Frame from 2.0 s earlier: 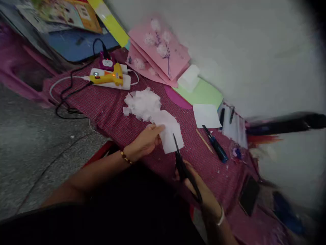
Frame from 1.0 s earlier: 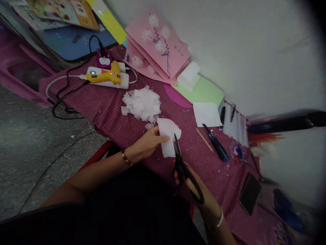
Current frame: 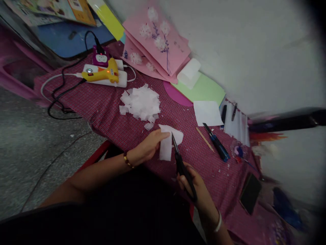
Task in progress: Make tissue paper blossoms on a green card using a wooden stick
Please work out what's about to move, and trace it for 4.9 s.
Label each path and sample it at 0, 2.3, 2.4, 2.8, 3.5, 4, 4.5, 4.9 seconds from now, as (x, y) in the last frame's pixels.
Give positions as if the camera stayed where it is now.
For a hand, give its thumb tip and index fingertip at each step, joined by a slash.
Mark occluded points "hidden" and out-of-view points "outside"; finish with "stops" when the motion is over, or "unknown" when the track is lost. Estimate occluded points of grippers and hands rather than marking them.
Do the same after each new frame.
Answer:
black-handled scissors: (181, 166) hidden (190, 155) (194, 155) (204, 158) stops
white tissue paper strip: (166, 144) (147, 129) (145, 129) (148, 138) (143, 142) (159, 154) (176, 135) (179, 126)
white tissue paper offcut: hidden (163, 133) (163, 133) (163, 133) (161, 133) (173, 167) (189, 144) (186, 142)
left hand: (171, 135)/(173, 135) (152, 119)/(151, 120) (150, 117)/(149, 119) (150, 122)/(155, 124) (148, 135)/(145, 126) (175, 153)/(164, 154) (193, 135)/(193, 129) (184, 131)/(193, 122)

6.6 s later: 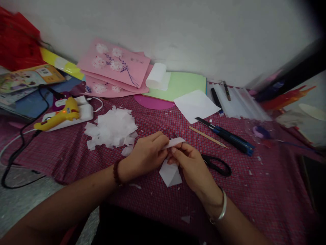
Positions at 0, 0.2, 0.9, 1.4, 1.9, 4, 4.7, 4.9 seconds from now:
black-handled scissors: (210, 162) (210, 162) (210, 162) (210, 162) (210, 162) (166, 165) (136, 162) (136, 159)
white tissue paper strip: (175, 142) (174, 143) (174, 145) (182, 149) (177, 143) (99, 153) (106, 155) (103, 164)
white tissue paper strip: hidden hidden (166, 135) (160, 137) (158, 144) stops
left hand: (162, 147)/(164, 150) (162, 147)/(164, 151) (164, 133)/(161, 142) (158, 126)/(159, 114) (164, 141)/(161, 142) (104, 152)/(117, 131) (112, 152)/(125, 136) (107, 150)/(121, 130)
right hand: (169, 148)/(169, 150) (171, 147)/(171, 153) (175, 149)/(174, 154) (185, 154)/(180, 154) (173, 149)/(169, 150) (179, 186)/(169, 162) (152, 180)/(141, 158) (149, 175)/(143, 157)

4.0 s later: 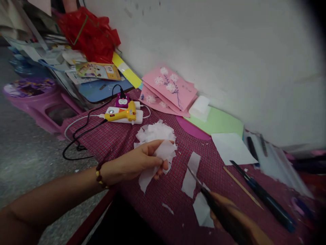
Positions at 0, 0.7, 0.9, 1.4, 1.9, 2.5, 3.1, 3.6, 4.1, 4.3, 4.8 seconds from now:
black-handled scissors: (214, 203) (195, 191) (194, 186) (198, 186) (197, 190) (196, 190) (196, 194) (191, 189) (241, 198) (249, 215) (263, 233)
white tissue paper strip: (157, 162) (156, 165) (151, 172) (152, 156) (155, 156) (160, 162) (160, 155) (159, 159) hidden hidden hidden
left hand: (166, 165)/(174, 148) (166, 166)/(175, 154) (164, 163)/(170, 145) (160, 150)/(155, 150) (163, 150)/(158, 152) (169, 153)/(165, 158) (165, 152)/(159, 155) (164, 155)/(157, 159) (164, 148)/(167, 144) (186, 161)/(183, 160) (195, 167)/(190, 166)
right hand: (217, 231)/(204, 196) (194, 211)/(181, 180) (193, 205)/(182, 181) (207, 207)/(189, 178) (209, 214)/(187, 181) (197, 201)/(184, 182) (201, 212)/(184, 183) (189, 203)/(178, 181) (259, 227)/(228, 202) (268, 242)/(238, 215) outside/(239, 219)

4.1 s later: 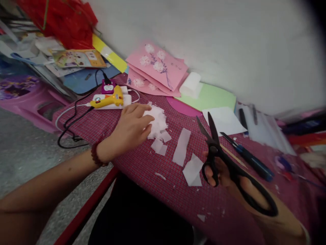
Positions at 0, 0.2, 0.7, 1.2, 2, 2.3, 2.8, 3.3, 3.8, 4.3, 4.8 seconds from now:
black-handled scissors: (223, 159) (232, 173) (240, 183) (215, 175) (174, 161) (175, 154) (177, 155) (174, 154) (175, 154) (170, 151) (175, 151)
white tissue paper strip: (181, 146) (181, 146) (184, 146) (178, 132) (145, 134) (132, 132) (142, 128) (146, 132) (144, 118) (147, 121) hidden
left hand: (151, 126)/(155, 123) (174, 136)/(172, 136) (185, 142)/(181, 141) (182, 129)/(176, 129) (151, 129)/(148, 130) (143, 130)/(141, 131) (152, 123)/(150, 125) (157, 129)/(154, 131) (147, 120)/(144, 120) (151, 126)/(154, 117) (144, 119)/(148, 110)
right hand: (234, 178)/(211, 164) (242, 188)/(221, 174) (250, 197)/(222, 177) unknown

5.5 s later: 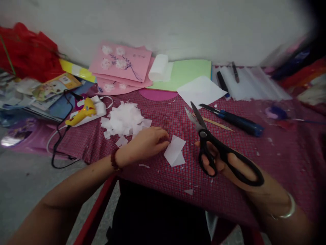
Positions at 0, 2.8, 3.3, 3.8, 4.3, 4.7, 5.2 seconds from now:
black-handled scissors: (215, 146) (193, 172) (179, 183) (162, 163) (140, 149) (140, 148) (144, 141)
white tissue paper offcut: (175, 151) (127, 160) (98, 160) (93, 150) (100, 148) (102, 149) (107, 139)
left hand: (166, 143)/(167, 144) (129, 155)/(134, 135) (102, 149)/(111, 130) (95, 150)/(102, 114) (100, 149)/(117, 117) (104, 148)/(123, 116) (110, 143)/(113, 144)
right hand: (223, 153)/(203, 148) (205, 190)/(191, 170) (175, 194)/(172, 181) (167, 182)/(158, 155) (139, 159)/(138, 147) (140, 158)/(138, 148) (141, 145)/(149, 153)

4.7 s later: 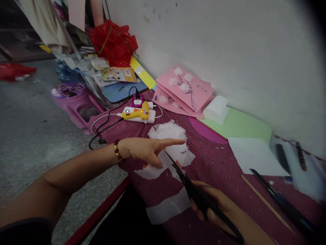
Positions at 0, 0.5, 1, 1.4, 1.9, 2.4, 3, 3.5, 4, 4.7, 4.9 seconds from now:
black-handled scissors: (197, 193) (197, 184) (198, 191) (193, 193) (193, 188) (192, 185) (191, 181) (201, 177) (217, 195) (225, 198) (214, 207)
white tissue paper offcut: (155, 167) (159, 157) (160, 146) (161, 155) (162, 157) (163, 143) (166, 152) hidden hidden hidden hidden
white tissue paper strip: (169, 208) (169, 208) (169, 208) (169, 208) (169, 208) (169, 208) (169, 208) (169, 208) (183, 204) (159, 159) (169, 157)
left hand: (160, 169)/(185, 143) (162, 163)/(161, 164) (167, 147)/(165, 147) (168, 155)/(161, 161) (169, 157)/(163, 162) (166, 143)/(161, 146) (172, 152)/(167, 155) (167, 167)/(166, 168) (174, 205)/(174, 205) (166, 158)/(166, 148) (172, 162)/(171, 145)
right hand: (207, 217)/(185, 185) (200, 192)/(193, 198) (211, 209)/(187, 184) (189, 208)/(179, 177) (192, 199)/(181, 179) unknown

